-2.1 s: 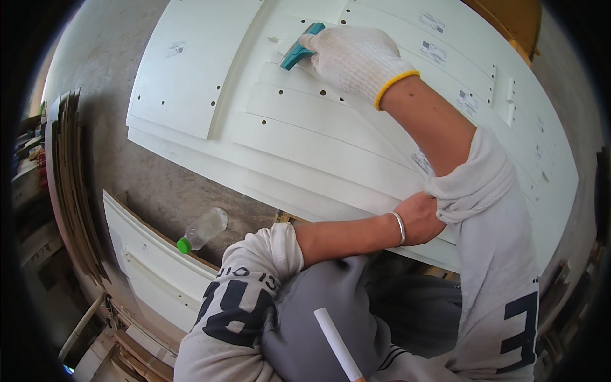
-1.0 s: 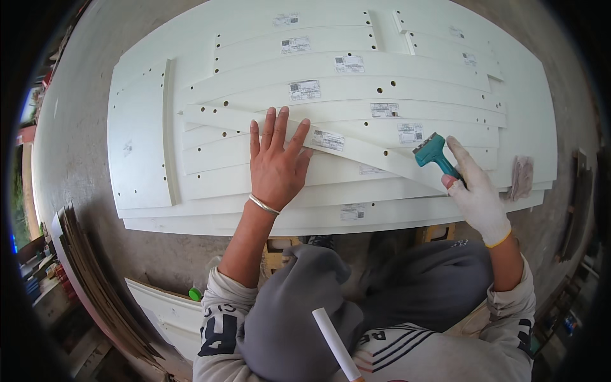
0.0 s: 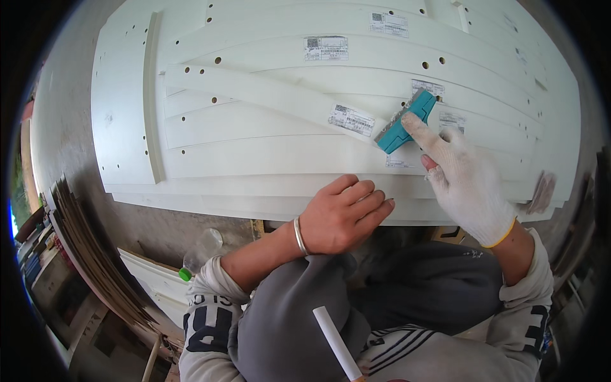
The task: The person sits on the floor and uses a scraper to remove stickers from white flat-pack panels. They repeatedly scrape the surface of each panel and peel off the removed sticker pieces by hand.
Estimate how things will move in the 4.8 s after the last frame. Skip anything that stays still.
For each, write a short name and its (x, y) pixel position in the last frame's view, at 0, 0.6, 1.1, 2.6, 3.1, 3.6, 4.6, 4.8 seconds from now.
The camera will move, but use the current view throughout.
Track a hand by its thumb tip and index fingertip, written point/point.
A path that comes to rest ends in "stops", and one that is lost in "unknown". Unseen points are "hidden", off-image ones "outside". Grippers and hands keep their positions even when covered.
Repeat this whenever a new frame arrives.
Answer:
teal scraper: (404, 128) (423, 146) (423, 148) (399, 184) (402, 183) (414, 174) (406, 166) (404, 164)
long narrow white panel strip: (372, 129) (388, 136) (386, 138) (390, 140) (393, 139) (392, 142) (384, 137) (384, 137)
left hand: (365, 216)/(390, 200) (332, 178)/(352, 153) (330, 178)/(349, 152) (226, 119)/(220, 83) (349, 135)/(352, 125) (352, 133)/(340, 122) (341, 130)/(342, 132) (344, 131)/(346, 134)
right hand: (438, 164)/(409, 120) (445, 174)/(429, 135) (445, 174)/(431, 136) (430, 202)/(409, 164) (429, 202)/(409, 161) (434, 191)/(424, 148) (423, 185)/(416, 142) (424, 186)/(416, 141)

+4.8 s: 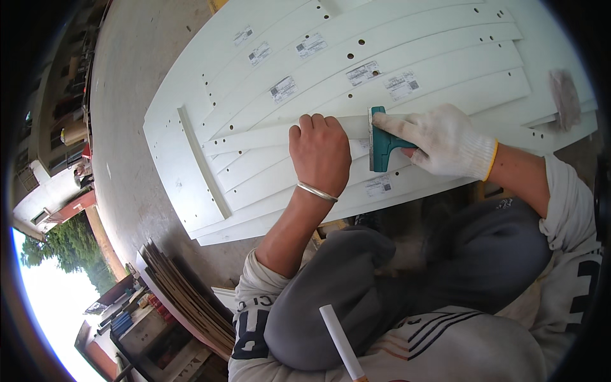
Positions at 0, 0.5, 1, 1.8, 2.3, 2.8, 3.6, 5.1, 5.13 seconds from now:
teal scraper: (382, 140) (384, 141) (387, 139) (392, 136) (393, 136) (391, 137) (393, 136) (304, 129) (308, 128)
long narrow white panel strip: (358, 127) (354, 128) (357, 128) (350, 126) (350, 126) (350, 127) (346, 126) (285, 130) (289, 129)
white printed sticker: hidden (317, 130) (328, 124) (212, 148) (237, 141) (251, 141) (245, 143) stops
left hand: (327, 137)/(329, 139) (325, 138)/(314, 132) (328, 132)/(327, 131) (218, 156)/(216, 155) (251, 146)/(250, 143) (256, 149)/(246, 134) (248, 146)/(231, 128) (248, 146)/(241, 127) (249, 146)/(241, 128)
right hand: (414, 151)/(380, 117) (413, 150)/(379, 115) (416, 144)/(382, 113) (421, 142)/(384, 110) (421, 142)/(385, 110) (421, 143)/(386, 110) (426, 144)/(391, 124) (335, 130)/(311, 114) (342, 130)/(317, 114)

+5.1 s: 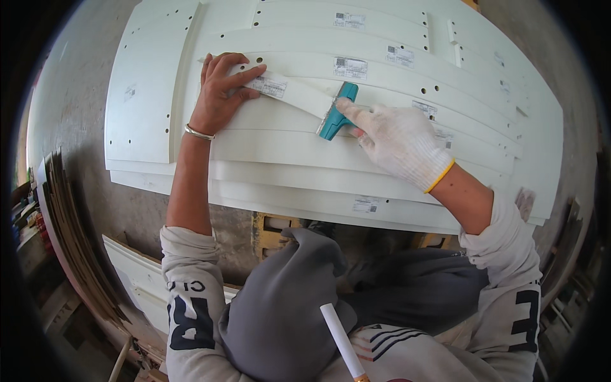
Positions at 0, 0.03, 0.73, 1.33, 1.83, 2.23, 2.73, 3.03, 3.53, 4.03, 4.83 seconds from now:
teal scraper: (337, 115) (342, 117) (346, 121) (440, 119) (545, 228) (482, 175) (452, 158) (434, 155) (418, 179) (318, 96) (347, 113)
long narrow white panel strip: (315, 102) (320, 105) (322, 105) (384, 138) (444, 33) (254, 16) (286, 88) (330, 95) (329, 96) (291, 66) (284, 74)
left hand: (252, 91)/(264, 67) (252, 92)/(264, 68) (254, 92)/(265, 67) (309, 117)/(333, 78) (320, 79)/(300, 40) (323, 73)/(305, 77) (348, 132)/(351, 142) (380, 196)/(373, 195) (420, 225)/(428, 216) (436, 226)/(451, 216) (442, 195)/(452, 177)
right hand: (370, 136)/(354, 107) (377, 140)/(360, 111) (372, 138)/(355, 111) (446, 145)/(452, 105) (529, 236)/(553, 212) (478, 208)/(480, 186) (454, 188)/(459, 165) (445, 183)/(454, 148) (435, 203)/(424, 174) (342, 112)/(329, 90) (370, 130)/(354, 103)

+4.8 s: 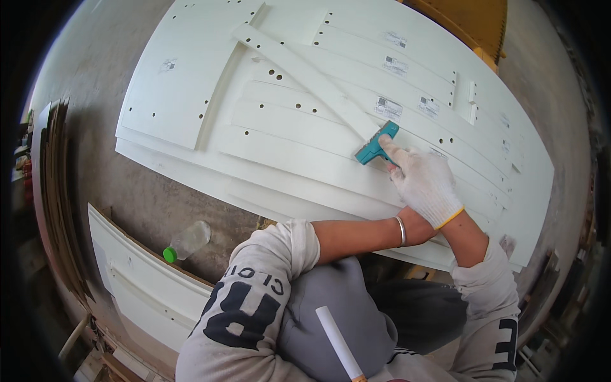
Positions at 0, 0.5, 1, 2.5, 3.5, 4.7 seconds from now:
teal scraper: (376, 145) (296, 97) (358, 146) (261, 83) (286, 80) (273, 82)
long narrow white panel strip: (329, 95) (273, 84) (326, 115) (347, 150) (343, 133) (345, 137)
left hand: (438, 231)/(449, 217) (449, 240)/(462, 226) (436, 232)/(448, 221) (439, 220)/(448, 205) (427, 244)/(426, 225) (424, 245)/(426, 224)
right hand: (394, 164)/(384, 138) (338, 110)/(327, 87) (377, 165)/(365, 139) (285, 89)/(267, 73) (308, 80)/(286, 73) (297, 80)/(274, 73)

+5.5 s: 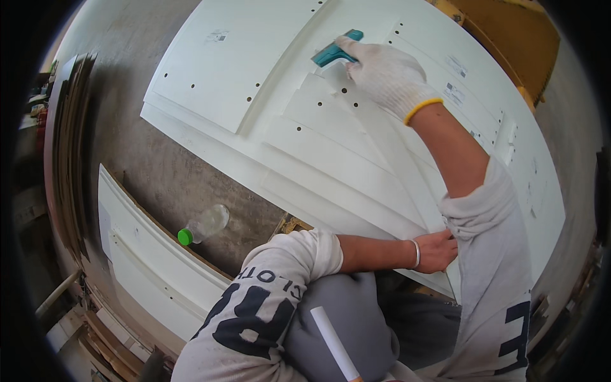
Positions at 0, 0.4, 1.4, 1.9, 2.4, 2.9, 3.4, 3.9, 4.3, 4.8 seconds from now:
teal scraper: (336, 51) (392, 163) (482, 219) (495, 256) (507, 263) (490, 255) (476, 251) (473, 247) (457, 216) (373, 169)
long narrow white panel strip: (399, 158) (382, 138) (422, 202) (426, 224) (422, 214) (419, 204) (411, 201) (412, 198) (400, 177) (350, 144)
left hand: (443, 270)/(446, 254) (444, 267)/(447, 261) (409, 210)/(420, 183) (404, 213)/(428, 193) (385, 196)/(374, 183) (388, 166)/(370, 166) (384, 172)/(378, 171) (398, 178)/(395, 177) (426, 243)/(441, 225) (426, 245)/(430, 235)
right hand: (361, 64)/(345, 42) (405, 184)/(399, 155) (482, 241)/(491, 212) (491, 277)/(506, 251) (499, 284)/(518, 260) (487, 276)/(500, 250) (477, 273)/(485, 245) (476, 271)/(483, 239) (465, 239)/(467, 207) (396, 189)/(381, 163)

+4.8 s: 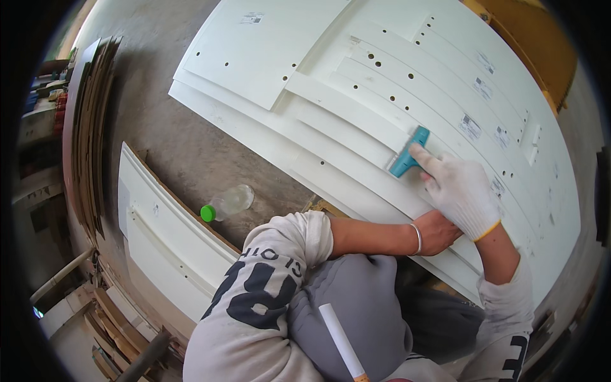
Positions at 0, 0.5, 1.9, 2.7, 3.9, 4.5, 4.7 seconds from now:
teal scraper: (409, 155) (289, 78) (438, 176) (509, 247) (512, 260) (525, 264) (498, 258)
long narrow white panel strip: (384, 132) (401, 152) (456, 198) (442, 178) (415, 225) (432, 218) (431, 218)
left hand: (451, 240)/(455, 231) (457, 237)/(476, 223) (375, 146)/(400, 129) (366, 134)/(387, 114) (390, 220)/(395, 210) (413, 201)/(419, 199) (416, 205)/(426, 203)
right hand: (429, 176)/(416, 149) (311, 79)/(300, 68) (435, 168)/(425, 158) (516, 250)/(515, 248) (506, 259)/(504, 255) (518, 261)/(516, 257) (495, 269)/(494, 264)

